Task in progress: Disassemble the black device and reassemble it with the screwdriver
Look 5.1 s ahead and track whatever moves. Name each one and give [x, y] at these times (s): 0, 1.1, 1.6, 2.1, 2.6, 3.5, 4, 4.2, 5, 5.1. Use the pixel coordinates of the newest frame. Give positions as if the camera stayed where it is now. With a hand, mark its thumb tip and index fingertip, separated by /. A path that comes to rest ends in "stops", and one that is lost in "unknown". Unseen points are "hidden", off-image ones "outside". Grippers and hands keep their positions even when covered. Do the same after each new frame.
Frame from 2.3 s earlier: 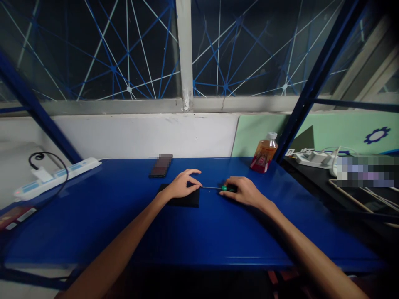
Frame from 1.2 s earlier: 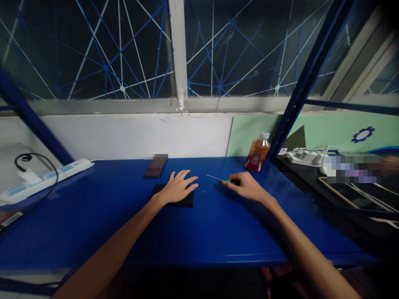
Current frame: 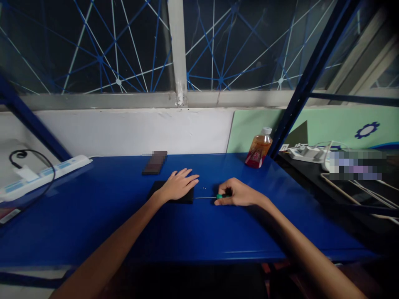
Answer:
left hand: [197, 182]/[200, 176] [196, 176]/[197, 172] [194, 174]/[196, 172] [194, 175]/[196, 173] [195, 176]/[197, 174] [200, 193]/[198, 184] [196, 201]/[198, 196] [196, 201]/[198, 195] [197, 204]/[205, 180] [198, 204]/[205, 181]
right hand: [216, 203]/[227, 202] [217, 196]/[223, 198] [216, 190]/[223, 196] [216, 195]/[221, 195] [216, 198]/[220, 194] [216, 193]/[219, 196] stops

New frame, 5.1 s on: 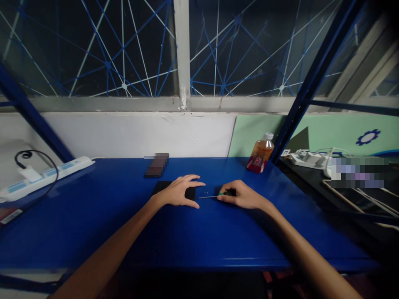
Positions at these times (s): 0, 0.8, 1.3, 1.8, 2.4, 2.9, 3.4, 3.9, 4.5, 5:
green and black screwdriver: [221, 195] [221, 195] [221, 196] [221, 196] [221, 196] [222, 196] [221, 192] [229, 181] stops
left hand: [199, 208]/[206, 185] [200, 209]/[205, 187] [200, 209]/[205, 187] [200, 209]/[205, 188] [200, 207]/[203, 189] [199, 202]/[201, 198] [198, 199]/[199, 199] [202, 193]/[199, 196] [199, 199]/[200, 201] [202, 187]/[207, 188]
right hand: [219, 197]/[221, 201] [219, 197]/[221, 201] [219, 198]/[222, 201] [219, 198]/[221, 201] [217, 201]/[222, 198] [219, 203]/[224, 196] [219, 197]/[224, 192] [226, 184]/[233, 185] stops

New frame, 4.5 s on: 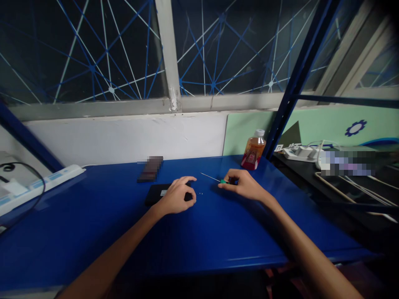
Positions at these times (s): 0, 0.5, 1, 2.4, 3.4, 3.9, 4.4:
green and black screwdriver: [223, 181] [223, 181] [223, 184] [225, 186] [223, 185] [222, 177] [224, 172]
black device casing: [168, 194] [168, 194] [171, 194] hidden [175, 182] stops
left hand: [194, 201]/[195, 203] [196, 189]/[202, 189] [186, 203]/[188, 189] unknown
right hand: [220, 185]/[228, 186] [221, 184]/[229, 185] [220, 186]/[230, 188] [220, 182]/[228, 186] [223, 190]/[228, 189] [223, 180]/[224, 181] [225, 175]/[227, 177]

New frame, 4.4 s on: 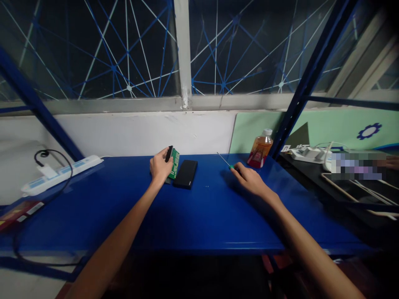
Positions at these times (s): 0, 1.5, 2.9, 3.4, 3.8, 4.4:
green and black screwdriver: [231, 167] [220, 164] [216, 168] [213, 167] [216, 168] [216, 169]
green circuit board on metal base: [173, 165] [200, 200] stops
left hand: [173, 158]/[170, 148] [204, 187]/[213, 188] [213, 188]/[216, 185] [214, 183]/[217, 185] [215, 184]/[220, 185] [213, 184]/[218, 189]
right hand: [232, 170]/[233, 172] [217, 159]/[225, 165] [212, 168]/[215, 165] [213, 167]/[214, 160] [211, 172]/[213, 169] [208, 175]/[210, 170]

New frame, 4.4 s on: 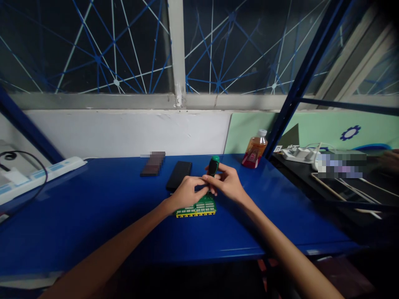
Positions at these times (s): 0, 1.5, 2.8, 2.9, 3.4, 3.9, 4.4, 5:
green and black screwdriver: [212, 172] [212, 172] [213, 169] [215, 168] [231, 158] [243, 153] [199, 165] [200, 179]
left hand: [209, 187]/[214, 193] [209, 189]/[214, 191] [210, 191]/[212, 190] [210, 190]/[212, 189] [210, 181]/[214, 180] [208, 176]/[215, 173] [195, 194]/[199, 191] [197, 203]/[195, 204]
right hand: [204, 178]/[205, 172] [204, 178]/[205, 177] [208, 173]/[206, 173] [210, 172]/[208, 172] [227, 158]/[226, 163] [237, 152]/[237, 157] [192, 176]/[201, 169] [194, 189]/[200, 184]

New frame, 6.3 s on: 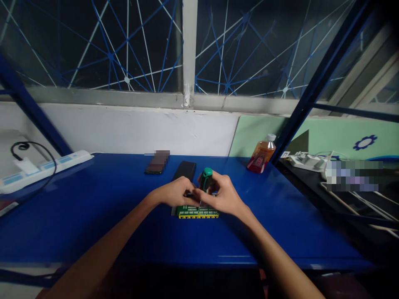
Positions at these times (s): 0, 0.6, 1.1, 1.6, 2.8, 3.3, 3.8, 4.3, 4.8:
green and black screwdriver: [205, 183] [203, 181] [204, 183] [197, 187] [203, 185] [204, 185] [210, 184] [208, 182] [213, 176]
right hand: [199, 192]/[201, 187] [195, 194]/[201, 190] [196, 201]/[195, 188] [195, 208]/[193, 197] [194, 199]/[199, 198] [193, 198]/[198, 198] [194, 194]/[197, 197] [195, 191]/[199, 193] [201, 182]/[205, 187]

